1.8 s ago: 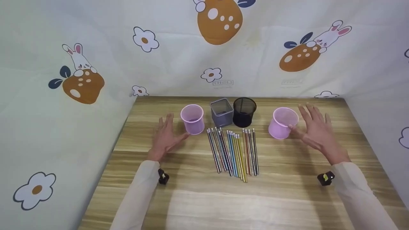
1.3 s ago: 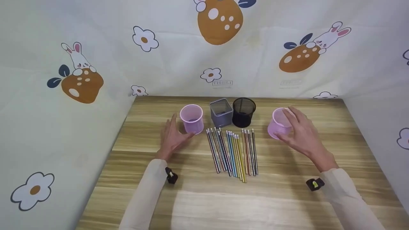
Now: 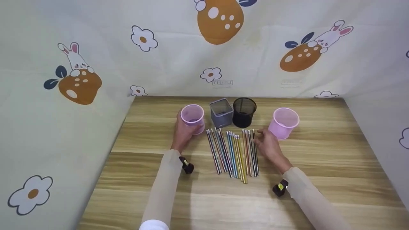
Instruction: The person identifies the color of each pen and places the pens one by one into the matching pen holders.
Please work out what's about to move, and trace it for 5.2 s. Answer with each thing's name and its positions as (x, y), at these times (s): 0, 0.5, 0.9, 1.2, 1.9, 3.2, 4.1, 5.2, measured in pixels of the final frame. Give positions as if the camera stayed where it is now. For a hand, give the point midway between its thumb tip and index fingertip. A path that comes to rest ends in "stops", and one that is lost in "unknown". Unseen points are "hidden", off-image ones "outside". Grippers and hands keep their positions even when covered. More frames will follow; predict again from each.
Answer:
black pencil: (256, 153) (256, 153) (257, 151) (257, 147) (242, 139) (210, 106) (203, 113) (201, 115)
right hand: (253, 138) (253, 140) (254, 137) (255, 131) (239, 122) (223, 95) (210, 108) (219, 120)

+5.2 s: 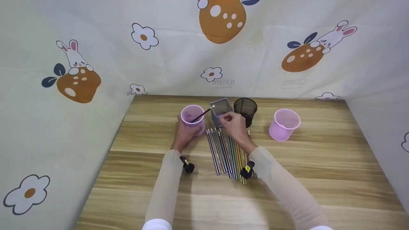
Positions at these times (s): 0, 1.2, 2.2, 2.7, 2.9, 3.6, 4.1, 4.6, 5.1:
black pencil: (224, 155) (225, 154) (227, 139) (219, 130) (216, 126) (211, 109) (209, 109) (205, 113) (202, 115)
right hand: (219, 120) (221, 139) (226, 119) (222, 111) (221, 107) (221, 98) (221, 98) (212, 106) (210, 109)

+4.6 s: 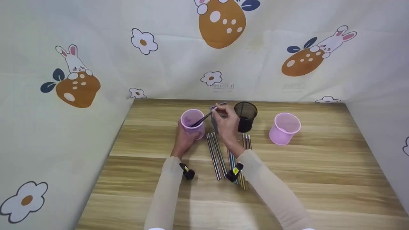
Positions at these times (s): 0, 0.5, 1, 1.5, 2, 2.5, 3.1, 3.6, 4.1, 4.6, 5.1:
black pencil: (251, 146) (251, 146) (251, 146) (251, 146) (251, 146) (251, 146) (253, 159) (259, 161) (251, 156) (238, 142) (228, 128)
right hand: (212, 110) (210, 114) (210, 114) (223, 121) (239, 130) (250, 141) (250, 144) (253, 141) (251, 133) (246, 125) (240, 113)

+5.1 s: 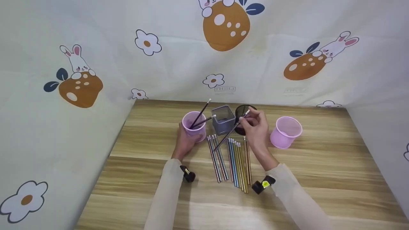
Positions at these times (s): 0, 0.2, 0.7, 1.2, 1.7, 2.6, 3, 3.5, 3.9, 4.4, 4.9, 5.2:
black pencil: (231, 130) (226, 122) (214, 116) (209, 118) (206, 121) stops
left hand: (193, 130) (193, 130) (193, 130) (193, 130) (193, 130) (193, 130) (194, 129) (191, 132) (192, 142) (203, 151) (209, 153) (209, 152)
right hand: (242, 115) (237, 110) (228, 107) (221, 110) (213, 116) (209, 121) (217, 121) (237, 119) (257, 119) (283, 122) (288, 126) (289, 128)

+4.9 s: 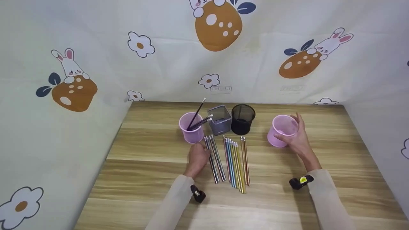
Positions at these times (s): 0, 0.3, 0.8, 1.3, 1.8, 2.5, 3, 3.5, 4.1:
red pencil: (211, 160) (211, 159) (209, 160) (209, 164) (231, 160) (256, 132) (262, 115) (270, 117) (274, 125)
left hand: (205, 153) (206, 153) (204, 152) (206, 153) (230, 141) (246, 112) (244, 100) (255, 109) (265, 120)
right hand: (284, 125) (286, 126) (277, 136) stops

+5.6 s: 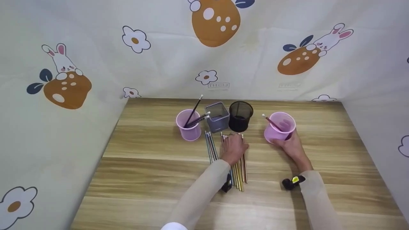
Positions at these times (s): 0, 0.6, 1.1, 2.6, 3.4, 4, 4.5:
red pencil: (245, 158) (246, 156) (247, 142) (261, 116) (270, 122) (274, 125) (273, 124)
left hand: (241, 148) (245, 143) (244, 132) (245, 105) (260, 116) (265, 120) (261, 118)

